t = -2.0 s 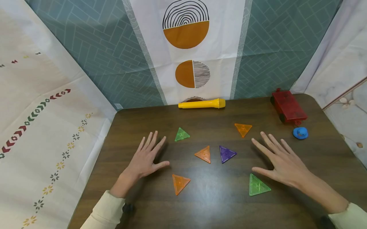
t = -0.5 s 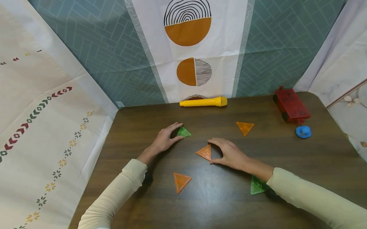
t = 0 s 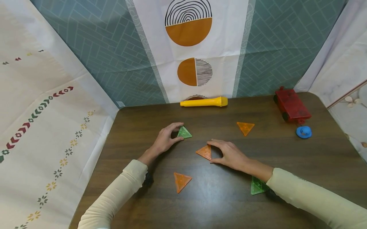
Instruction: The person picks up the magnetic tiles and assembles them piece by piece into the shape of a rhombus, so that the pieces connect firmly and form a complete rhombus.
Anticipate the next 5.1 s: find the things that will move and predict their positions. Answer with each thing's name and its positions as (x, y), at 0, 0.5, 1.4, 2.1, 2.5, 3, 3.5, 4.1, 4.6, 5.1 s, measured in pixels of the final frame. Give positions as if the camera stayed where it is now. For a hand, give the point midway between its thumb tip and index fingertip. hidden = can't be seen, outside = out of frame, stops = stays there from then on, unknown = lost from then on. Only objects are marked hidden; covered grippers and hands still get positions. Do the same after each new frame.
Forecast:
green triangular magnetic tile: (184, 133) (184, 133) (191, 136) (199, 141) (201, 143) stops
left hand: (182, 132) (180, 131) (187, 134) (196, 141) (197, 143) (199, 146) (197, 145) (188, 151) (182, 167) (182, 181)

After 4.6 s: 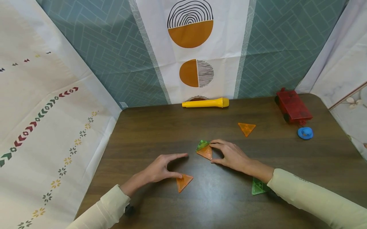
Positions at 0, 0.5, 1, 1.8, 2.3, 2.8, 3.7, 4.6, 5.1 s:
orange triangular magnetic tile: (183, 182) (183, 182) (183, 181) (179, 179) (178, 178) (181, 173) (198, 158) (204, 156) (204, 156)
left hand: (183, 166) (183, 181) (182, 185) (181, 182) (179, 176) (179, 171) (195, 157) (201, 156) (202, 156)

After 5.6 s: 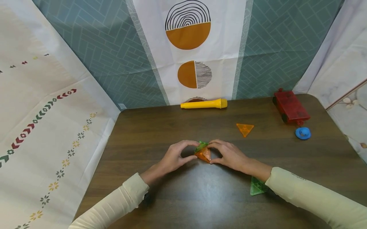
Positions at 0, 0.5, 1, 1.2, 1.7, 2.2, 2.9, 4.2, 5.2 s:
left hand: (196, 152) (196, 148) (197, 148) (197, 149) (198, 150) (198, 150) (199, 151) (219, 152) (227, 167)
right hand: (207, 155) (203, 157) (200, 155) (200, 154) (201, 154) (202, 154) (208, 151) (243, 132) (244, 128)

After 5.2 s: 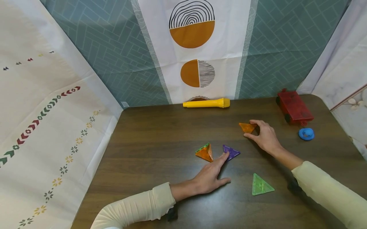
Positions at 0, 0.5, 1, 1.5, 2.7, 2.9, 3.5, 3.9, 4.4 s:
orange triangular magnetic tile: (247, 128) (247, 129) (247, 128) (242, 131) (231, 143) stops
right hand: (247, 128) (244, 129) (249, 125) (243, 129) (232, 145) (232, 145) (232, 146) (232, 145) (238, 146)

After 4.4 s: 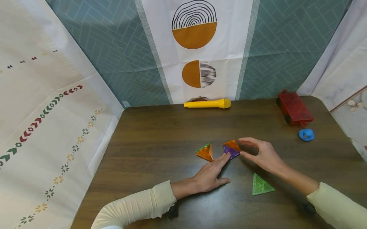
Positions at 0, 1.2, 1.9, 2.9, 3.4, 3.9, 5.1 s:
green triangular magnetic tile: (261, 186) (261, 186) (260, 185) (258, 177) (248, 170) (239, 163) (236, 156)
right hand: (238, 147) (255, 180) (255, 185) (255, 179) (248, 169) (241, 162) (239, 147)

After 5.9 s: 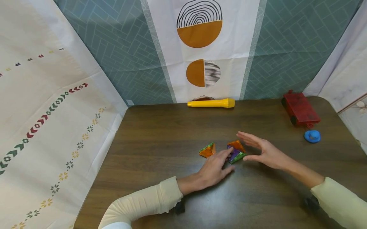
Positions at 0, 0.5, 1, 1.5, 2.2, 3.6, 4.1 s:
left hand: (233, 158) (238, 158) (238, 158) (237, 158) (236, 159) (206, 148) (207, 151)

